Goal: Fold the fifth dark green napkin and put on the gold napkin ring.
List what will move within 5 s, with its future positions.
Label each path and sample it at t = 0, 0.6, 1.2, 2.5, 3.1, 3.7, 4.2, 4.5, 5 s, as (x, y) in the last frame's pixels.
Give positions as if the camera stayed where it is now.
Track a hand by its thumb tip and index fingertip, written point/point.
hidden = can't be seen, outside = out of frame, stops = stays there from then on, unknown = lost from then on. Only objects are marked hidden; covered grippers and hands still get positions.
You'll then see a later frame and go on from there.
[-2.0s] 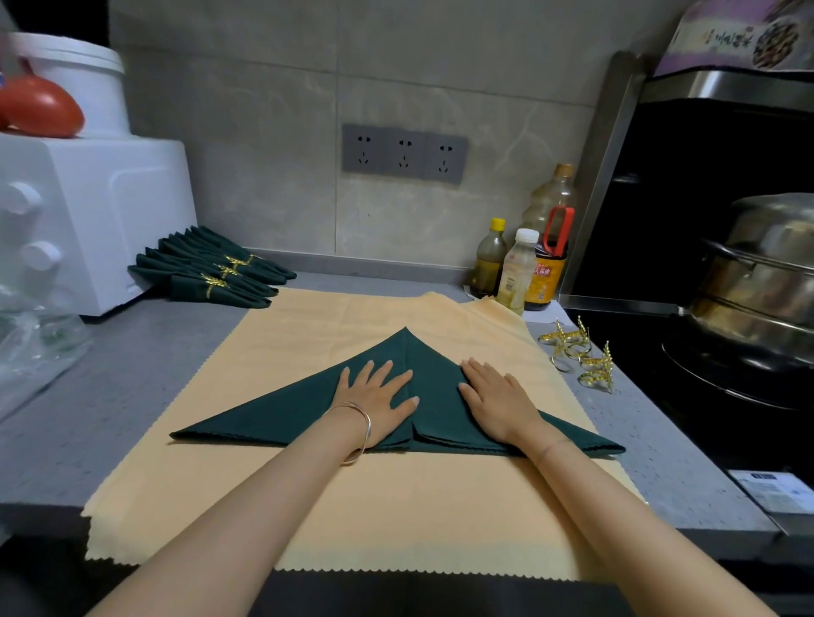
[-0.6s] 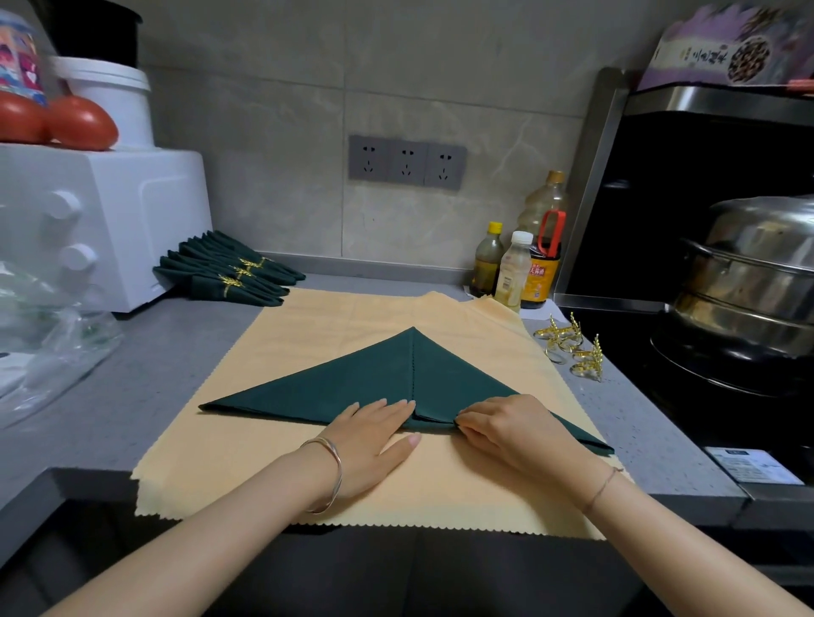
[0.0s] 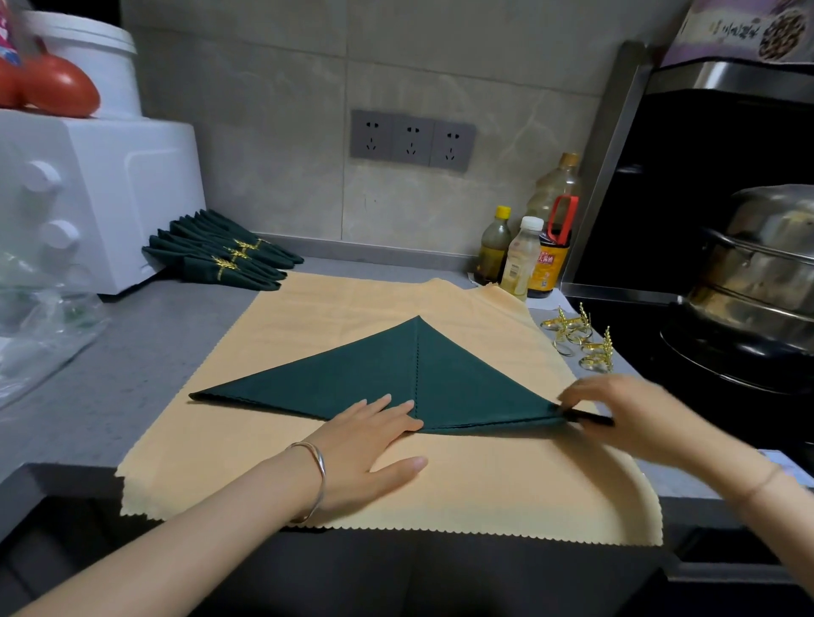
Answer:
dark green napkin: (413, 379) (404, 367) (400, 371) (400, 374) (395, 374) (407, 398) (409, 404) (419, 383) (428, 376)
left hand: (423, 456)/(425, 416) (425, 456)/(424, 414) (431, 456)/(423, 419) (447, 468)/(431, 407) (395, 450)/(397, 402) (338, 390)/(371, 393) (348, 387)/(350, 405) (347, 378)/(357, 391) (378, 368)/(367, 381)
right hand: (576, 415)/(552, 408) (431, 313)/(436, 307) (423, 329)/(429, 324) (495, 387)/(481, 364) (418, 433)/(410, 418) (480, 428)/(475, 429) (473, 439)/(474, 438) (473, 432)/(479, 436) (460, 400)/(476, 403)

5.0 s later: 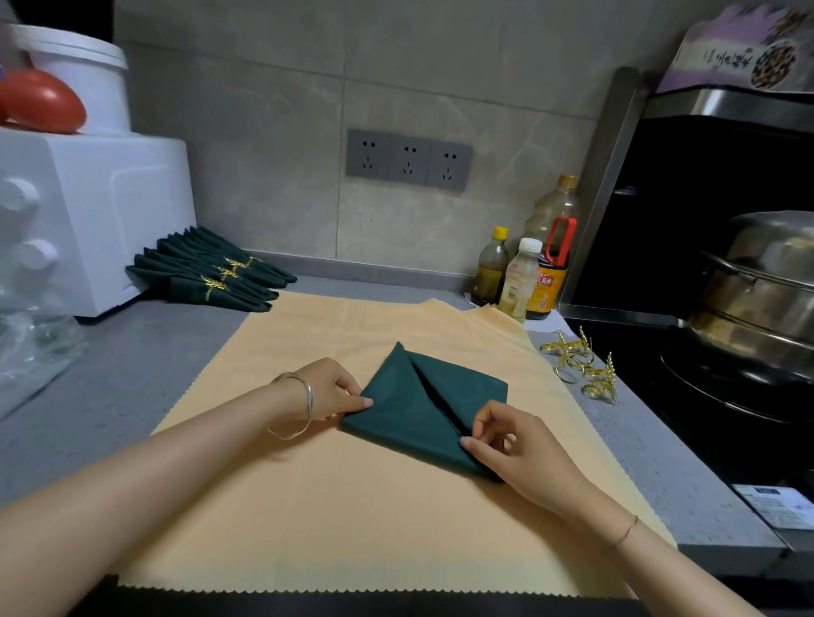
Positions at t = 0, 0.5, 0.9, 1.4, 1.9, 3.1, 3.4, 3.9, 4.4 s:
left hand: (373, 399)/(361, 413) (367, 399)/(357, 415) (369, 368)/(370, 372) (412, 410)/(388, 374) (410, 423)/(397, 385) (403, 419)/(412, 387) (400, 418)/(411, 380) (428, 421)/(423, 397) (415, 397)/(407, 372)
right hand: (460, 437)/(478, 440) (475, 421)/(488, 427) (484, 378)/(485, 373) (455, 377)/(464, 363) (462, 371)/(468, 363) (461, 442)/(445, 413) (498, 445)/(462, 423) (464, 399)/(471, 412) (455, 401)/(467, 405)

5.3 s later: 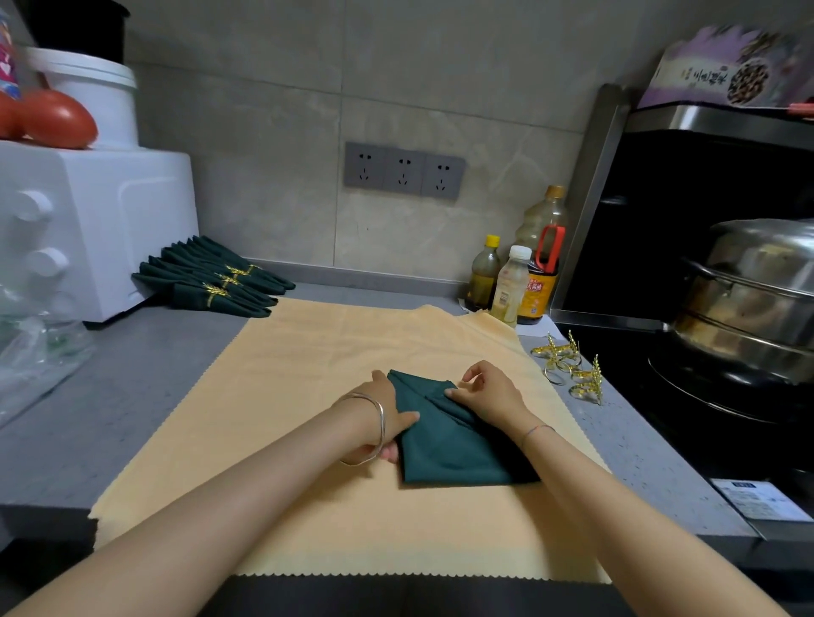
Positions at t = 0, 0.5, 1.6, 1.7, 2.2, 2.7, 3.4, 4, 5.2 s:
dark green napkin: (445, 435) (452, 437) (446, 436) (445, 433) (449, 419) (445, 416) (440, 413) (420, 406) (425, 429)
left hand: (409, 410)/(373, 376) (433, 412)/(437, 388) (408, 485)/(428, 426) (413, 475)/(424, 433) (424, 407)/(409, 408) (424, 409)/(439, 382) (422, 404)/(436, 390) (409, 453)/(422, 378) (412, 461)/(425, 435)
right hand: (443, 388)/(466, 383) (448, 395)/(457, 391) (494, 484)/(488, 457) (492, 485)/(495, 461) (484, 436)/(502, 440) (479, 434)/(470, 415) (468, 420)/(442, 396) (434, 415)/(433, 425) (460, 455)/(459, 453)

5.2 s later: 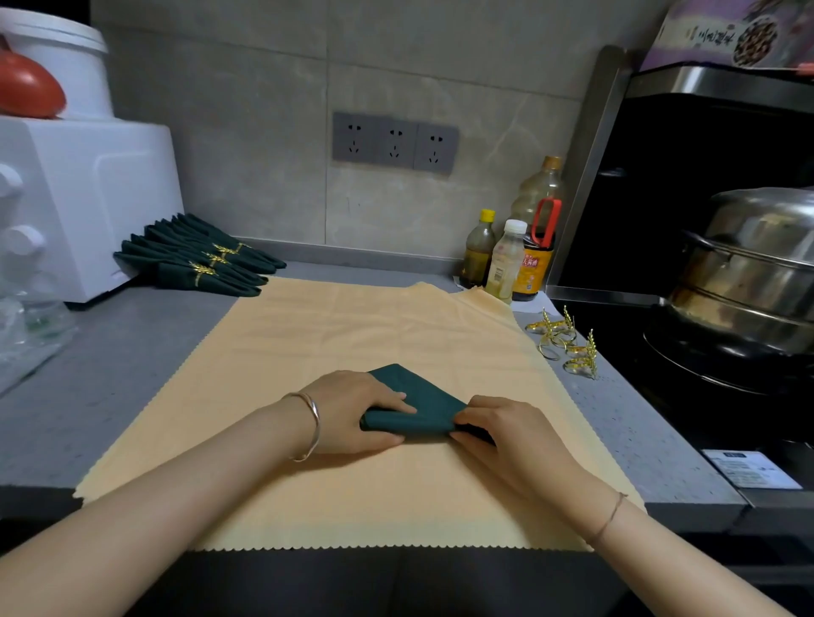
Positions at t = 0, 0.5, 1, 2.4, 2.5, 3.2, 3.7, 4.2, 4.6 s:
dark green napkin: (417, 405) (422, 392) (434, 401) (472, 354) (463, 353) (414, 376) (403, 371) (379, 369) (325, 333)
gold napkin ring: (580, 364) (580, 364) (580, 364) (571, 361) (557, 366) (443, 375) (431, 374) (408, 374) (365, 337)
left hand: (404, 436)/(417, 411) (410, 364)/(381, 373) (427, 378)/(433, 353) (482, 353)/(480, 342) (472, 353)/(471, 342) (424, 375)/(427, 356) (435, 383)/(438, 364) (363, 374)/(372, 320) (209, 339)/(192, 301)
right hand: (453, 430)/(451, 428) (452, 400)/(465, 405) (448, 402)/(464, 388) (554, 370)/(568, 342) (540, 384)/(546, 343) (464, 391)/(463, 358) (469, 385)/(469, 380) (417, 398)/(418, 361) (346, 354)/(351, 334)

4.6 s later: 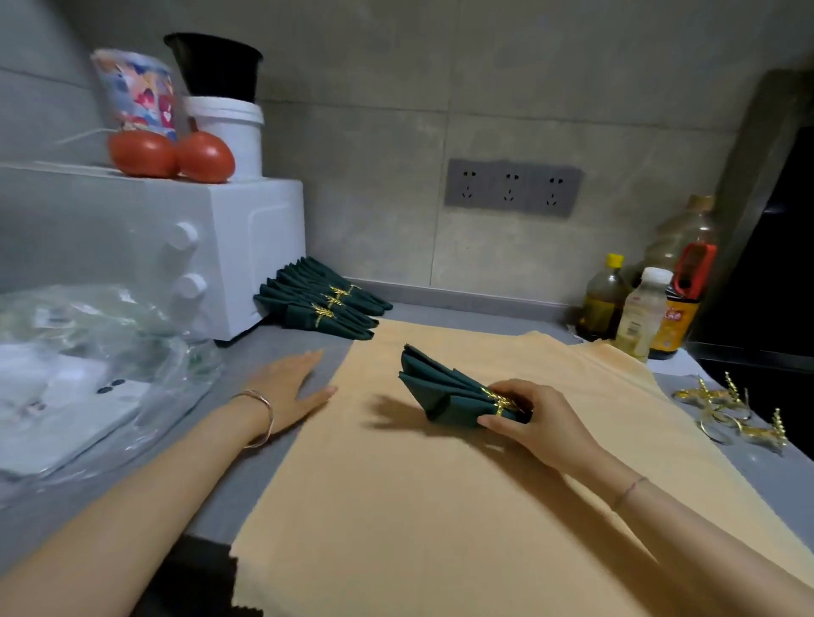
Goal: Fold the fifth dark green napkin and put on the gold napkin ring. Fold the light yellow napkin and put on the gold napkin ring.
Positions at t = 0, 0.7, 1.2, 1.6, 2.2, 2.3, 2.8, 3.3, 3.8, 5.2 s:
dark green napkin: (458, 394) (305, 324) (298, 327) stops
gold napkin ring: (500, 402) (317, 322) (311, 325) stops
light yellow napkin: (490, 464) (490, 464) (490, 464) (490, 464) (490, 464) (490, 464) (517, 460) (584, 529) (526, 471) (522, 456)
left hand: (339, 388)/(322, 347) (320, 387)/(307, 360) (321, 385)/(309, 361) (415, 432)/(410, 390) outside/(555, 535) outside/(557, 539) (443, 500)/(423, 537) (463, 489)/(428, 497) (440, 379)/(434, 382) (510, 461)/(502, 425)
right hand: (479, 419)/(482, 396) (300, 329)/(316, 317) (343, 333)/(351, 322) (481, 432)/(482, 409) outside/(597, 572) outside/(598, 575) (744, 603)/outside outside (645, 418)/(654, 432) (530, 452)/(515, 442)

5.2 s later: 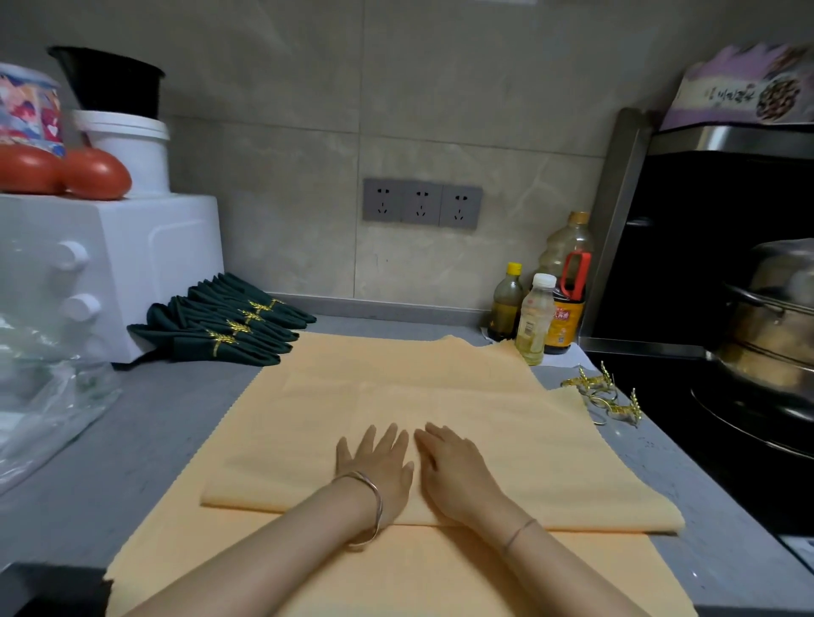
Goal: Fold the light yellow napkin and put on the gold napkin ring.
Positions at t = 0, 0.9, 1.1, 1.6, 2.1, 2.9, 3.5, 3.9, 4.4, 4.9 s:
light yellow napkin: (432, 452) (430, 444) (430, 445) (426, 452) (453, 455) (456, 449) (462, 446) (465, 450) (470, 455) (473, 458)
left hand: (407, 455)/(404, 423) (340, 442)/(319, 408) (335, 439)/(317, 407) (335, 437)/(316, 405) (335, 437)/(309, 401) (304, 468)/(304, 432) (319, 479)/(318, 441) (351, 444)/(350, 414) (351, 444)/(349, 412) (358, 447)/(359, 410)
right hand: (423, 444)/(415, 438) (563, 460)/(575, 433) (564, 457)/(581, 437) (402, 384)/(418, 376) (304, 382)/(312, 367) (412, 466)/(399, 463) (426, 513)/(417, 508) (423, 509)/(421, 517) (371, 435)/(362, 409) (425, 391)/(426, 381)

